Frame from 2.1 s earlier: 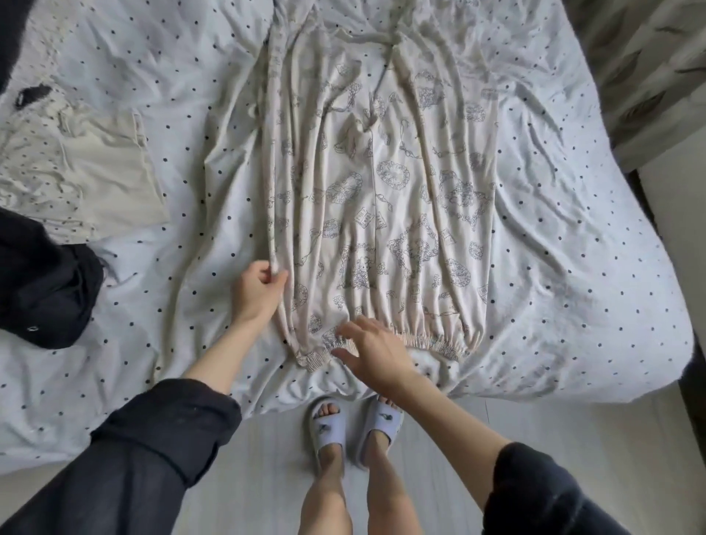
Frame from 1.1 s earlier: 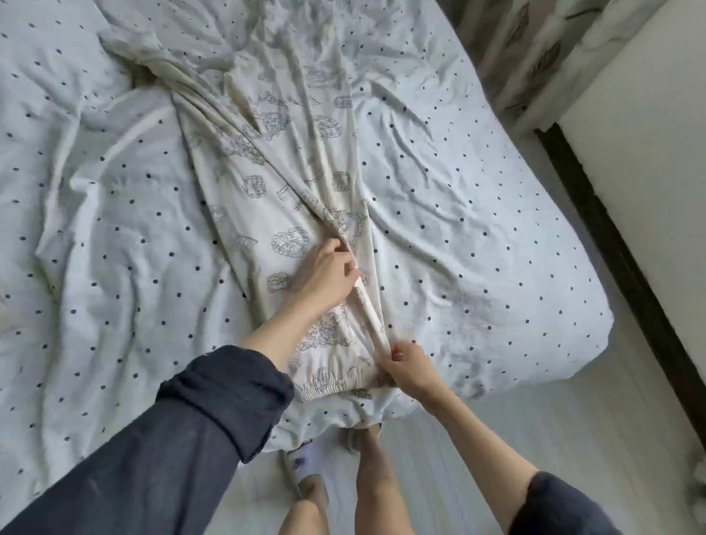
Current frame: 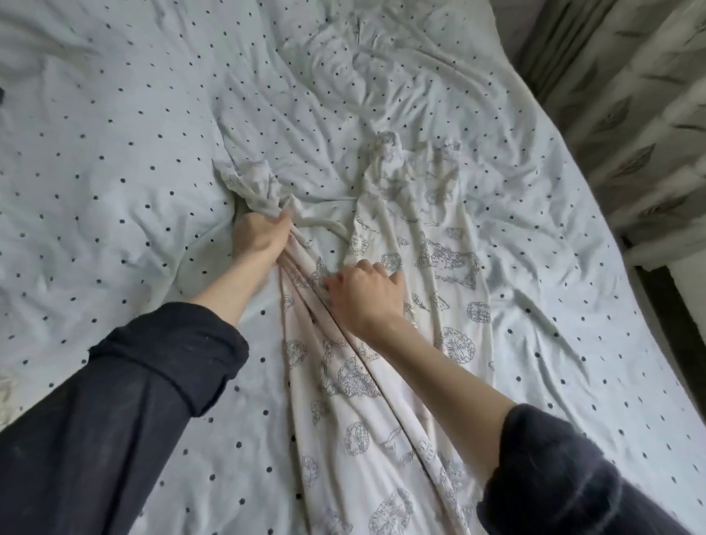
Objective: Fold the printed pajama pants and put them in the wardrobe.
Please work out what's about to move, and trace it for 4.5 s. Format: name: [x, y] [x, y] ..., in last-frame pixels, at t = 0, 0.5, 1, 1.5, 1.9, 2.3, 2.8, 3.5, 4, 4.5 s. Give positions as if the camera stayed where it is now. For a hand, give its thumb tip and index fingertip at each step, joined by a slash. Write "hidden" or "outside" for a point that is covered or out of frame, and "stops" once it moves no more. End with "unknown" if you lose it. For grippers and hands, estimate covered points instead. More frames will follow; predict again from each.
cream printed pajama pants: [381, 370] [379, 326] [427, 321] [424, 366] [425, 434] [426, 469] outside outside [431, 488] [434, 515]
left hand: [286, 206]/[283, 236] [358, 125]/[360, 143] [488, 190]/[482, 200] [401, 288]/[410, 265] [396, 446]/[411, 408] outside outside outside outside outside
right hand: [330, 271]/[336, 282] [398, 228]/[401, 242] [498, 250]/[489, 267] [483, 350]/[478, 364] [479, 522]/outside outside outside outside outside outside

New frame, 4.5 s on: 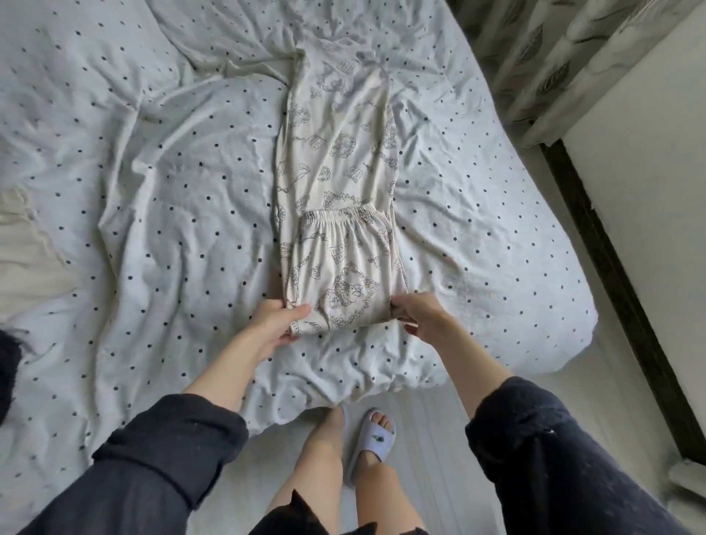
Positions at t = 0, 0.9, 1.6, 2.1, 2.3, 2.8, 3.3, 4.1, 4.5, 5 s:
cream printed pajama pants: [340, 210] [363, 230] [360, 225] [375, 289] [369, 246] [361, 220] [359, 227] [389, 240] [431, 242] outside
left hand: [311, 308]/[306, 311] [296, 274]/[305, 282] [324, 308]/[324, 308] [339, 370]/[337, 372] [318, 277]/[321, 287] [310, 144]/[293, 143] [378, 173]/[378, 147] [372, 194]/[367, 189] [404, 189]/[407, 184] outside
right hand: [391, 308]/[394, 308] [440, 273]/[429, 280] [407, 302]/[412, 311] [441, 347]/[455, 354] [439, 268]/[447, 272] [423, 216]/[423, 226] [389, 260]/[394, 264] [438, 258]/[435, 265] [502, 252]/[501, 258] outside

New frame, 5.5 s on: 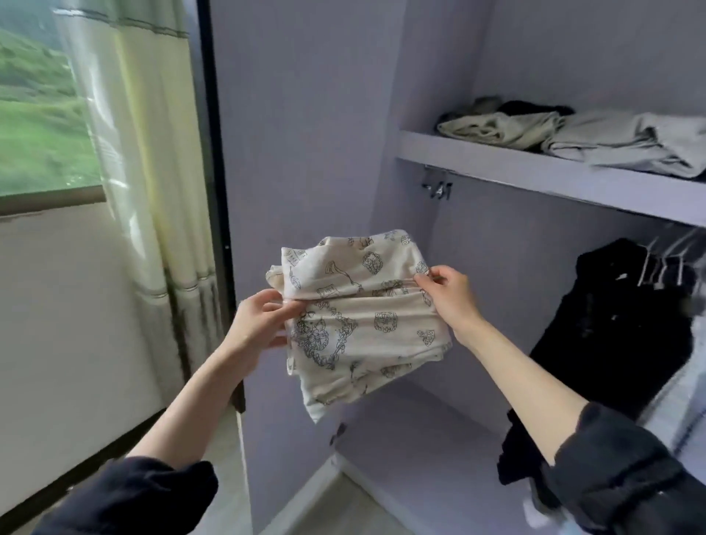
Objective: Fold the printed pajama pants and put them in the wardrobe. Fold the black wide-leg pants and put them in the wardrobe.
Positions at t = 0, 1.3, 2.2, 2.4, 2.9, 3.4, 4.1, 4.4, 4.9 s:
cream printed pajama pants: [359, 317] outside outside outside outside outside hidden hidden hidden
left hand: [304, 306]/[298, 306] outside outside outside outside outside unknown
right hand: [412, 274]/[418, 284] outside outside outside outside outside unknown

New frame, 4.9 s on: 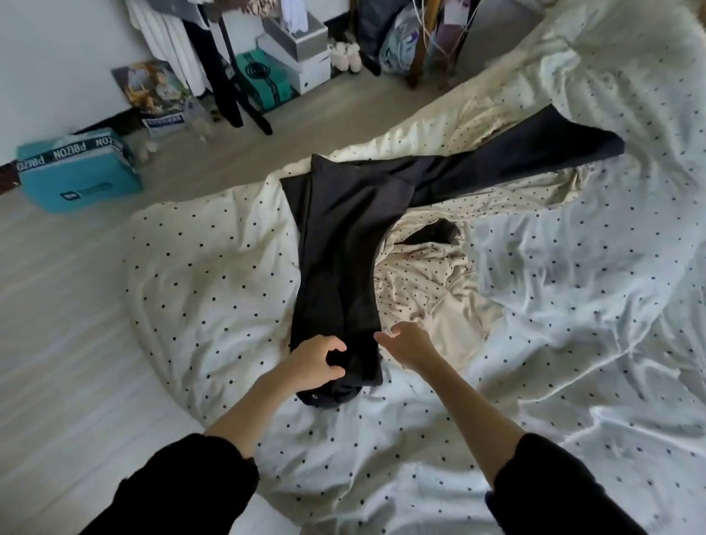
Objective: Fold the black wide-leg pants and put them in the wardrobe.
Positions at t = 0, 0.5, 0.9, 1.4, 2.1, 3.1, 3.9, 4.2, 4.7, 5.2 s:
black wide-leg pants: [347, 232] [354, 231] [358, 235] [622, 160] outside outside outside outside outside outside
left hand: [343, 367]/[345, 342] [334, 385]/[331, 374] [322, 319]/[321, 320] outside unknown
right hand: [377, 332]/[391, 336] [365, 370]/[375, 381] [370, 311]/[395, 322] outside unknown

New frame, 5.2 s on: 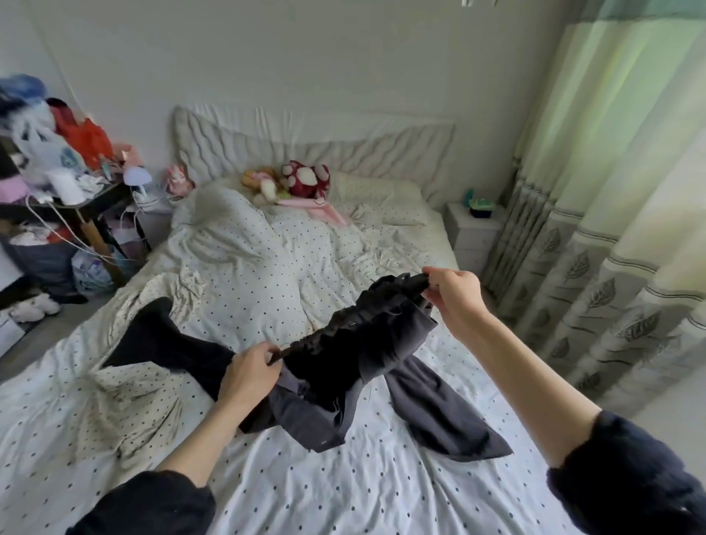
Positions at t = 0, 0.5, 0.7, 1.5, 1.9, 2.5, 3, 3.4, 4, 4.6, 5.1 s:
black wide-leg pants: [336, 364] [332, 328] [336, 299] [331, 324] [325, 347] [318, 370] [306, 365] [317, 354] [316, 367] [304, 461] [304, 434]
left hand: [277, 357]/[277, 349] [272, 278]/[279, 240] [259, 193]/[260, 197] [275, 196]/[278, 205] [292, 219]/[280, 206] [234, 408]/[223, 410] [228, 359]/[213, 371] [243, 357]/[231, 369] [232, 393]/[232, 409] outside outside
right hand: [430, 284]/[420, 275] [426, 217]/[429, 216] [430, 160]/[430, 166] [422, 191]/[421, 203] [381, 220]/[389, 212] [297, 393]/[294, 400] [270, 375]/[276, 388] [285, 367]/[291, 385] [286, 400]/[278, 412] outside outside

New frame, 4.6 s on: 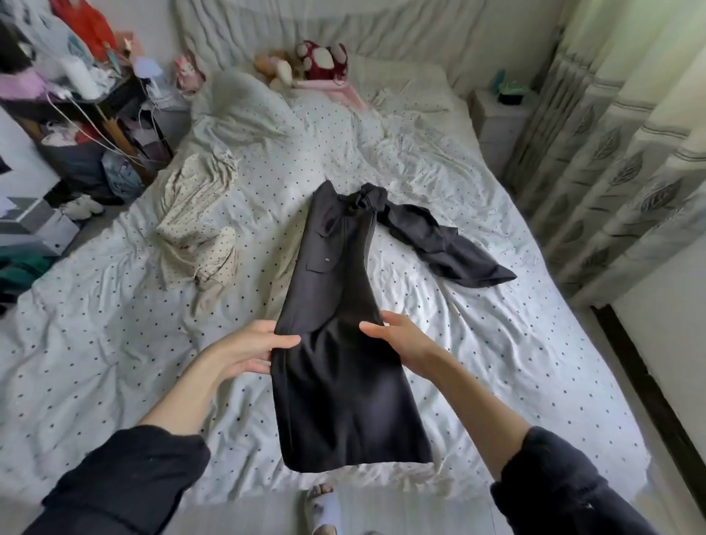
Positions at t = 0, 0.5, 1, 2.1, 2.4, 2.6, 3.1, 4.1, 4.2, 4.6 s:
black wide-leg pants: [342, 292] [339, 279] [339, 279] [383, 273] [393, 304] [400, 315] [384, 315] [397, 324] [405, 329] [418, 340]
left hand: [301, 342]/[305, 339] [301, 406]/[287, 390] [406, 306]/[406, 302] [453, 328]/[452, 326] [439, 421]/[445, 418] [430, 435]/[440, 430] [519, 426]/[520, 441] [413, 462]/[418, 460] [429, 469]/[436, 468] [458, 488]/[455, 500]
right hand: [359, 327]/[353, 326] [386, 408]/[390, 395] [477, 295]/[483, 283] [541, 340]/[533, 340] [538, 445]/[536, 442] [550, 477]/[541, 462] [557, 482]/[539, 460] [511, 440]/[531, 460] [540, 444]/[568, 466] [586, 467]/[622, 493]

